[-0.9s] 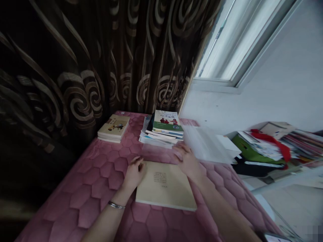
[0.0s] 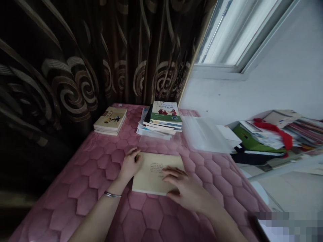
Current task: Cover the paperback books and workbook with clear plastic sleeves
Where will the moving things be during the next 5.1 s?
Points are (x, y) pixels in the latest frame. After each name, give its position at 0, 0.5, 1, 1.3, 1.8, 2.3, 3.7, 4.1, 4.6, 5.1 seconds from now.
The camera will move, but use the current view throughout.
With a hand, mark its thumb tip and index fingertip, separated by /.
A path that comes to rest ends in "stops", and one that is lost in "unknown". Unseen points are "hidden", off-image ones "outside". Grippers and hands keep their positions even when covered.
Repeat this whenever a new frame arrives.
beige paperback book: (158, 173) (158, 173) (158, 174) (160, 174) (160, 171) (161, 169) (158, 183) (158, 181) (159, 183) (159, 184)
clear plastic book sleeve: (160, 146) (160, 146) (160, 146) (160, 146) (160, 146) (160, 146) (160, 146) (160, 146) (160, 148) (153, 146)
left hand: (138, 156)/(141, 151) (138, 156)/(141, 151) (138, 154)/(141, 151) (132, 148)/(140, 153) (141, 155)/(140, 149) (167, 209)/(167, 181) (138, 157)/(140, 163) (140, 146)/(139, 146) (143, 151)/(141, 145) (143, 159)/(140, 143)
right hand: (171, 193)/(162, 184) (169, 191)/(162, 187) (170, 180)/(165, 183) (177, 167)/(170, 166) (160, 165)/(154, 156) (164, 163)/(156, 153) (156, 171)/(153, 157) (150, 174)/(151, 159) (149, 175)/(149, 161) (152, 176)/(150, 163)

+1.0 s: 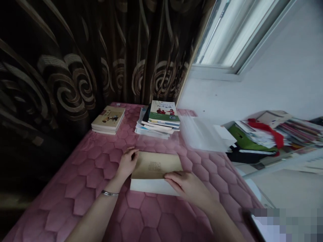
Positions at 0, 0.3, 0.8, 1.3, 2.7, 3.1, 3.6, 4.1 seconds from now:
beige paperback book: (156, 173) (158, 173) (158, 170) (159, 168) (156, 182) (156, 180) (157, 182) (157, 183)
left hand: (136, 153)/(139, 151) (131, 147)/(138, 152) (140, 155)/(138, 148) (165, 208)/(165, 179) (137, 156)/(138, 162) (139, 145)/(138, 146) (142, 150)/(139, 144) (142, 158)/(139, 142)
right hand: (168, 179)/(163, 181) (175, 166)/(169, 165) (159, 164)/(152, 155) (162, 162)/(155, 152) (154, 170)/(151, 156) (149, 173)/(149, 158) (148, 174)/(148, 160) (150, 175)/(148, 162)

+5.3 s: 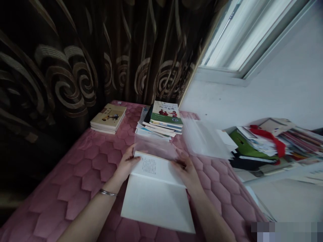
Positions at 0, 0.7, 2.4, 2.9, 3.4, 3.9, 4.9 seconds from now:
left hand: (142, 157)/(139, 144) (139, 159)/(136, 148) (140, 158)/(135, 153) stops
right hand: (173, 161)/(179, 153) (177, 160)/(179, 155) (175, 162)/(178, 163) (175, 161)/(175, 159) (177, 159)/(177, 162) (178, 158)/(183, 169) (181, 163)/(185, 171)

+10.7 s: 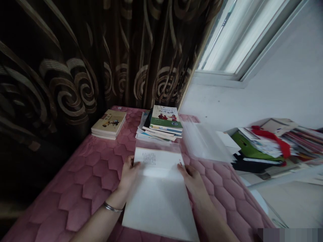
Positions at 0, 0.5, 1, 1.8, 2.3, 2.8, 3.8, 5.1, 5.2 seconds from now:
right hand: (179, 165)/(180, 172) (178, 167)/(186, 178) (179, 167)/(185, 176) (178, 169)/(180, 176) (179, 167)/(185, 178) (179, 169)/(185, 177) (178, 169)/(179, 170) (179, 165)/(185, 172) (179, 166)/(186, 173)

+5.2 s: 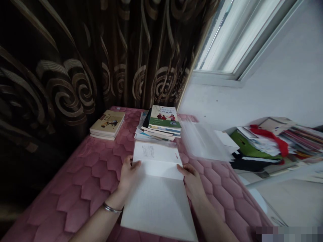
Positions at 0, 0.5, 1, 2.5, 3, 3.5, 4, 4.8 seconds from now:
right hand: (177, 165)/(184, 172) (178, 164)/(185, 172) (177, 164)/(181, 168) (176, 165)/(177, 166) (175, 167)/(176, 166) (176, 166)/(175, 165) (175, 167)/(177, 167) (177, 165)/(177, 168)

